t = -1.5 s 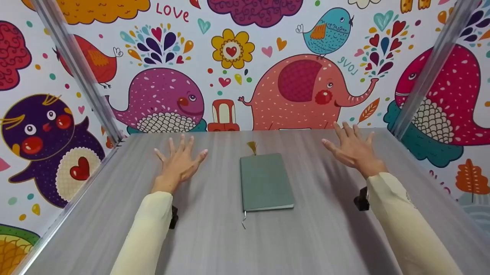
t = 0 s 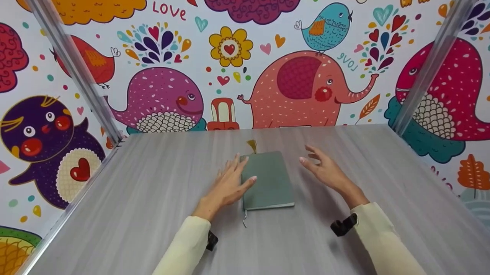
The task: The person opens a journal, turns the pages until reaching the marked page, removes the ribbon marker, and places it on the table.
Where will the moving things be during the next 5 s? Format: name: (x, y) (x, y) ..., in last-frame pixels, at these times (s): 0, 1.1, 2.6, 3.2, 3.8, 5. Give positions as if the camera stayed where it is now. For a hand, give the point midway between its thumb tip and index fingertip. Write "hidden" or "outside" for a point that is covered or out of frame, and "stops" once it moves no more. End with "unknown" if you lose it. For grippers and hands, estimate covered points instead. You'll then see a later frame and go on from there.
left hand: (251, 172) (267, 184) (268, 192) (273, 191) (280, 189) (271, 179)
right hand: (301, 155) (289, 186) (287, 190) (288, 186) (285, 177) (274, 172)

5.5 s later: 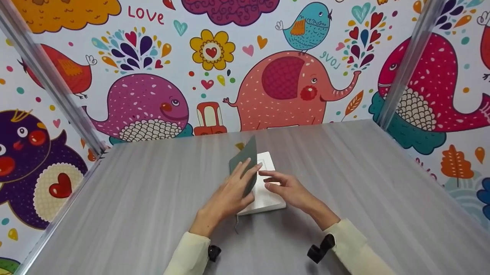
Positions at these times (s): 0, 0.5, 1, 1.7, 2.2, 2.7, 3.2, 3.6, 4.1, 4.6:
green hardcover journal: (255, 182) (254, 181) (250, 182) (240, 182) (234, 184) stops
left hand: (258, 183) (250, 181) (234, 181) (214, 186) (211, 198) (226, 196) unknown
right hand: (262, 183) (259, 194) (261, 199) (260, 203) (263, 205) (265, 206) (263, 204) (260, 207) (262, 208) (264, 208)

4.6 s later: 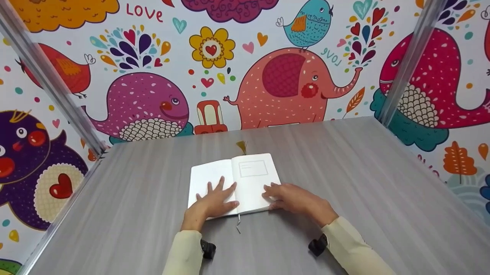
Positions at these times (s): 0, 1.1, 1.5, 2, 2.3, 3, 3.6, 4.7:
right hand: (266, 207) (269, 205) (272, 204) (276, 205) (276, 205) (271, 201) (273, 196) (274, 171)

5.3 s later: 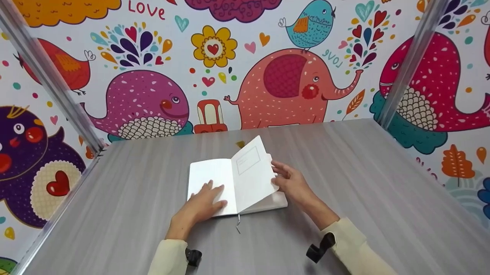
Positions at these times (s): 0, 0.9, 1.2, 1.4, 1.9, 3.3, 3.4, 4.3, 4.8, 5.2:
left hand: (224, 198) (207, 178) (202, 171) (201, 168) (199, 166) (216, 179) (216, 182) (226, 190) (239, 192) unknown
right hand: (271, 174) (245, 179) (233, 190) (228, 193) (219, 204) (220, 225) (222, 227) (247, 221) (260, 208) (266, 194)

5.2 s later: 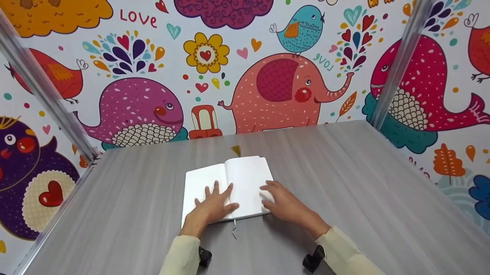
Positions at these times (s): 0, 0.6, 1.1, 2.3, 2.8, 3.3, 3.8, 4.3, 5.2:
right hand: (262, 199) (272, 187) (273, 188) (270, 193) (270, 192) (269, 188) (265, 184) (261, 182) (240, 184)

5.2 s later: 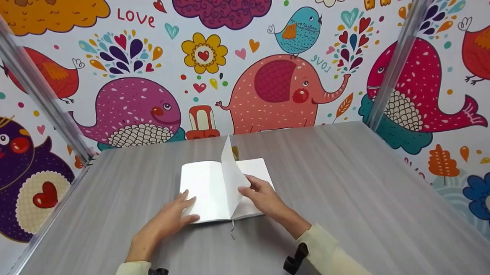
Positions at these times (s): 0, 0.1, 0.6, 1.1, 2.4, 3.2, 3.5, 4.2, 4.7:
left hand: (198, 212) (196, 211) (191, 208) (181, 195) (210, 186) (216, 195) (218, 199) (229, 205) unknown
right hand: (238, 184) (234, 186) (222, 194) (210, 206) (217, 234) (242, 225) (247, 219) (262, 190) (261, 194)

